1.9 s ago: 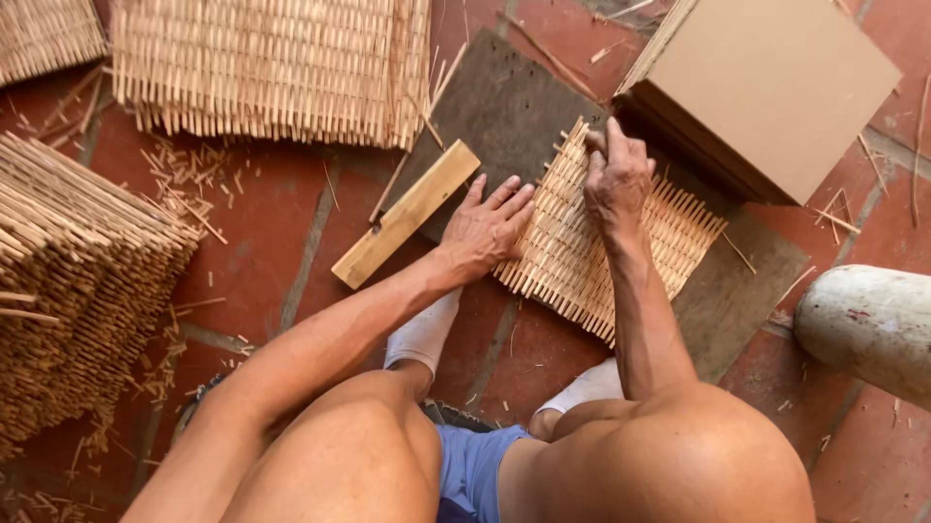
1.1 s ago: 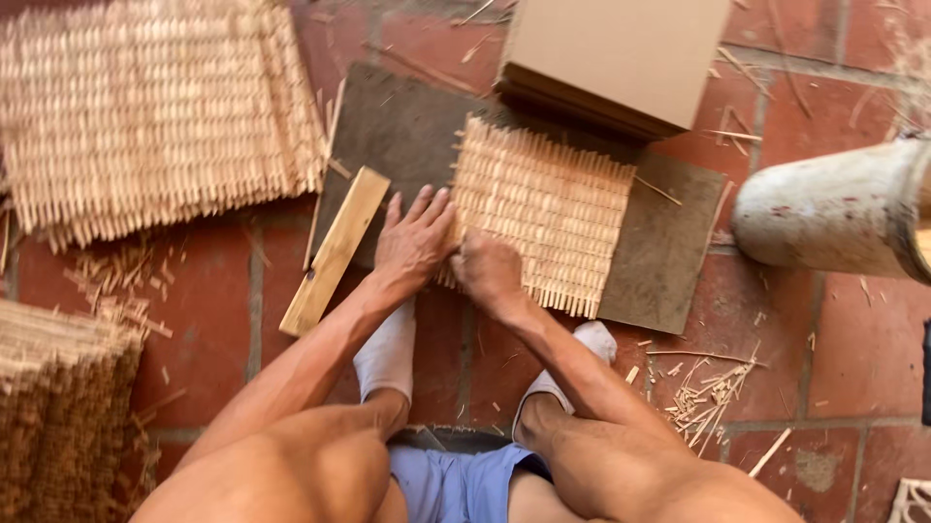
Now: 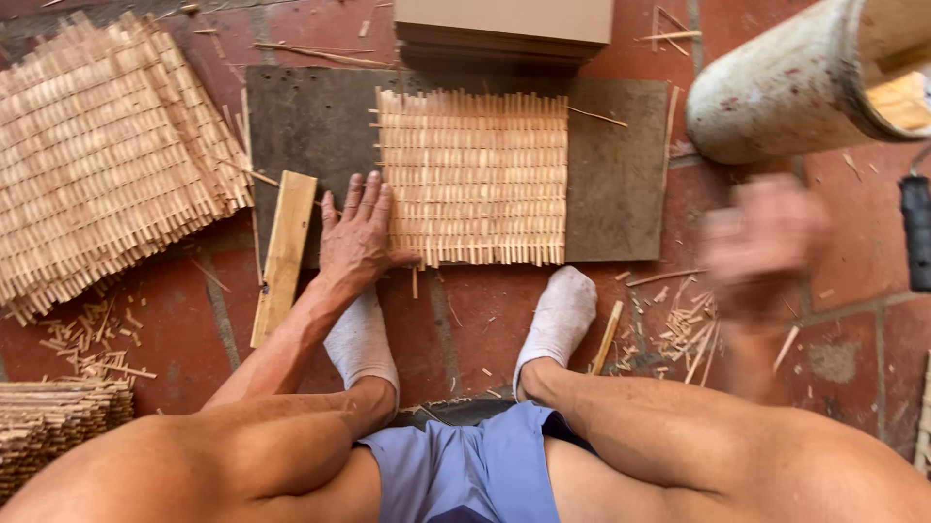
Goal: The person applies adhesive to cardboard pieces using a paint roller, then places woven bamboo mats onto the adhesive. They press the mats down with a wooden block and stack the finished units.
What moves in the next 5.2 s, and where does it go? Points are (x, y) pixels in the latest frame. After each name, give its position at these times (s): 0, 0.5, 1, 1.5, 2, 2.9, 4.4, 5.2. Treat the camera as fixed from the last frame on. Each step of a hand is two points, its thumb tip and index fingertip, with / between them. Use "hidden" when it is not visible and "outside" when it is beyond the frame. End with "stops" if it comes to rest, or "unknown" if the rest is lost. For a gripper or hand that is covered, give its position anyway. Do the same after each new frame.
paint roller with black handle: (902, 105) (902, 105) (879, 124) (896, 62) (911, 50) outside outside outside
left hand: (419, 262)/(383, 185) (401, 261)/(372, 190) (390, 269)/(355, 200) (385, 271)/(353, 197) (394, 265)/(359, 193) (408, 263)/(371, 189) (404, 41)/(394, 16) (485, 248)/(484, 238)
right hand: (713, 217)/(749, 185) (917, 224)/outside (910, 197)/outside outside outside (918, 157)/outside outside (687, 4)/outside

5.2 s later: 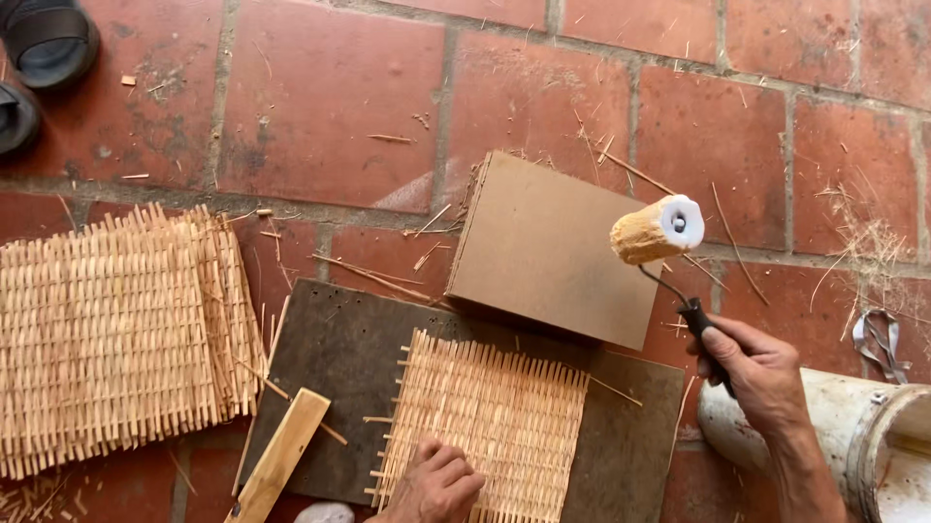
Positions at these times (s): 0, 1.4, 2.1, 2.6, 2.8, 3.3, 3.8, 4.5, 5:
paint roller with black handle: (656, 230) (531, 233) (519, 201) (597, 230) (524, 188) (640, 255) (626, 293) (502, 207) (648, 317)
right hand: (710, 335)/(700, 319) (640, 262)/(635, 249) (627, 235)/(624, 213) (696, 270)/(695, 251) (626, 235)/(624, 211) (684, 339)/(687, 342) (654, 390)/(667, 373) (543, 296)/(557, 277) (750, 369)/(756, 343)

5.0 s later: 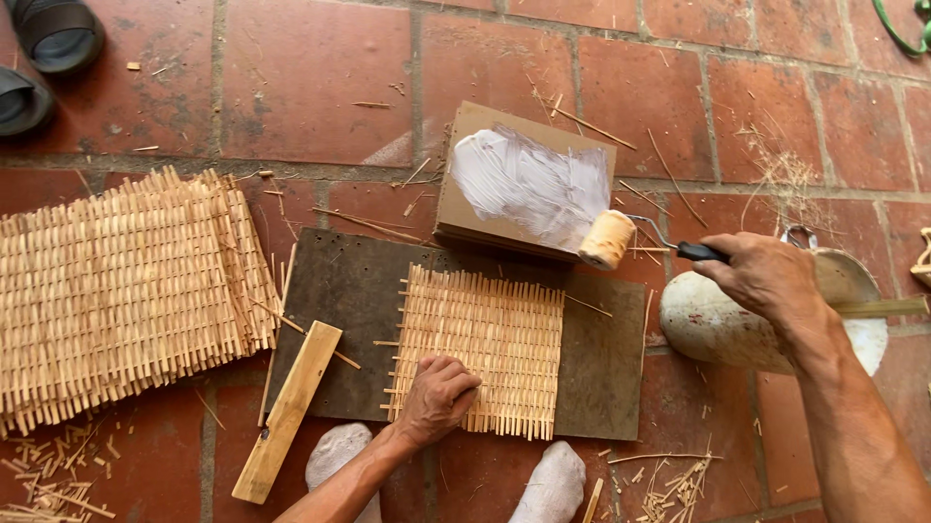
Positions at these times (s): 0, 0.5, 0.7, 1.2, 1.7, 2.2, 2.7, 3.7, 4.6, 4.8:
paint roller with black handle: (607, 240) (435, 207) (482, 217) (573, 236) (461, 186) (619, 232) (419, 171) (462, 146) (640, 184) (574, 166)
right hand: (691, 264)/(693, 245) (531, 216)/(531, 194) (573, 231)/(572, 211) (659, 258)/(659, 236) (549, 210)/(552, 192) (719, 243)/(722, 229) (506, 188)/(507, 172) (545, 166)/(541, 156) (733, 212)/(730, 200) (655, 190)/(653, 177)

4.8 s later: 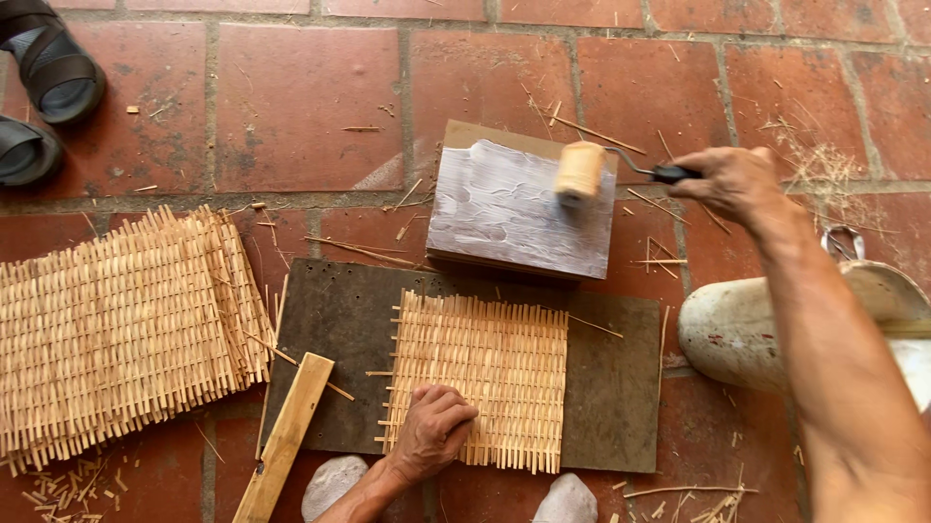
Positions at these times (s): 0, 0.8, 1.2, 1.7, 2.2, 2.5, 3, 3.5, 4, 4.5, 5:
paint roller with black handle: (579, 173) (610, 156) (603, 165) (429, 104) (655, 181) (565, 182) (495, 192) (612, 241) (408, 225) (673, 261) outside
left hand: (474, 420)/(474, 414) (474, 424)/(474, 418) (471, 423)/(472, 417) (472, 423)/(472, 419) (474, 422)/(474, 416) (475, 418)/(474, 414) (471, 418)/(472, 411) (475, 415)/(476, 410) (473, 416)/(474, 410) (470, 415)/(471, 409) (443, 393)/(449, 379)
right hand: (669, 195)/(666, 181) (705, 172)/(702, 163) (694, 179)/(691, 167) (519, 119)/(517, 111) (757, 203)/(754, 191) (657, 201)/(649, 183) (592, 201)/(588, 180) (719, 259)/(713, 242) (507, 228)/(504, 204) (791, 282)/(799, 272) (863, 456)/(904, 432)

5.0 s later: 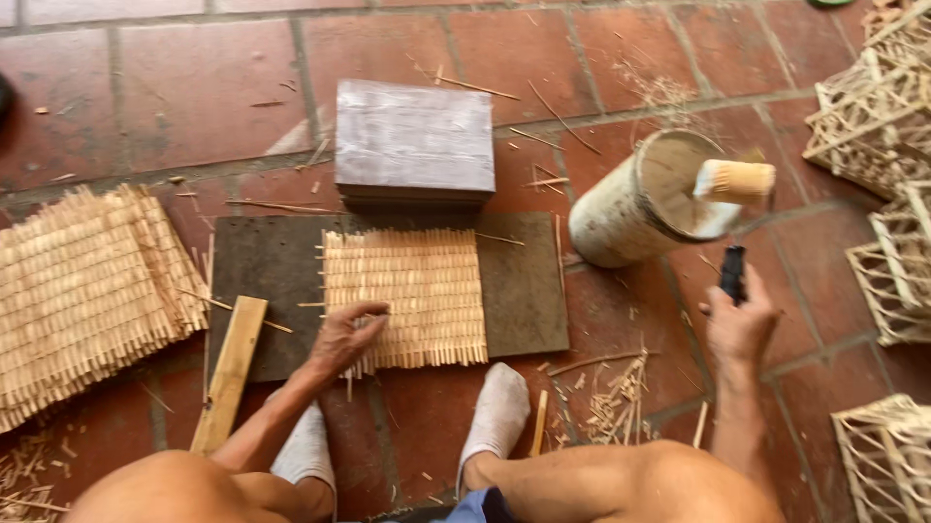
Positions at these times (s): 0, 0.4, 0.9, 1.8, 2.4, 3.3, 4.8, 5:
square woven bamboo mat: (404, 299) (404, 299) (403, 289) (402, 246) (412, 126) (412, 140) (399, 226) (402, 242)
paint roller with black handle: (735, 182) (685, 213) (668, 217) stops
left hand: (381, 322)/(386, 313) (314, 304)/(307, 293) (331, 299)/(321, 298) (243, 234)/(291, 227) (333, 133)/(333, 128) (332, 153)/(330, 143) (311, 247)/(310, 242) (312, 263)/(309, 257)
right hand: (713, 288)/(735, 262) (698, 317)/(727, 298) (473, 280)/(475, 275) (522, 240)/(514, 220) (487, 141)/(487, 131) (488, 148)/(490, 140) (477, 236)/(482, 228) (479, 253)/(483, 245)

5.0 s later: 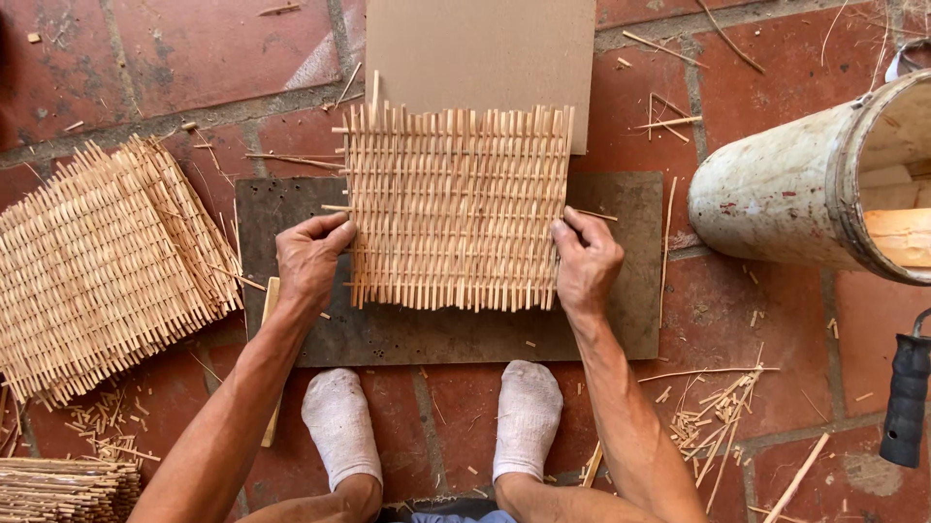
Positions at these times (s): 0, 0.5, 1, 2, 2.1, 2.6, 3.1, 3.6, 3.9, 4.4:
square woven bamboo mat: (457, 208) (466, 239) (536, 232) (527, 235) (526, 234) (517, 248) (495, 302) (498, 265) (499, 251) (481, 149)
left hand: (351, 223)/(349, 212) (347, 236)/(347, 218) (354, 254)/(354, 237) (385, 278)/(393, 260) (383, 280)/(392, 262) (355, 281)/(349, 222) (346, 262)/(359, 226) (338, 263)/(357, 225) (378, 277)/(394, 262) (317, 265)/(351, 239)
right hand: (560, 221)/(566, 209) (574, 299)/(590, 284) (648, 295)/(670, 282) (642, 279)/(651, 266) (641, 280)/(652, 266) (616, 284)/(627, 271) (618, 292)/(627, 272) (627, 276)/(633, 258) (627, 277)/(632, 258) (740, 123)/(717, 109)

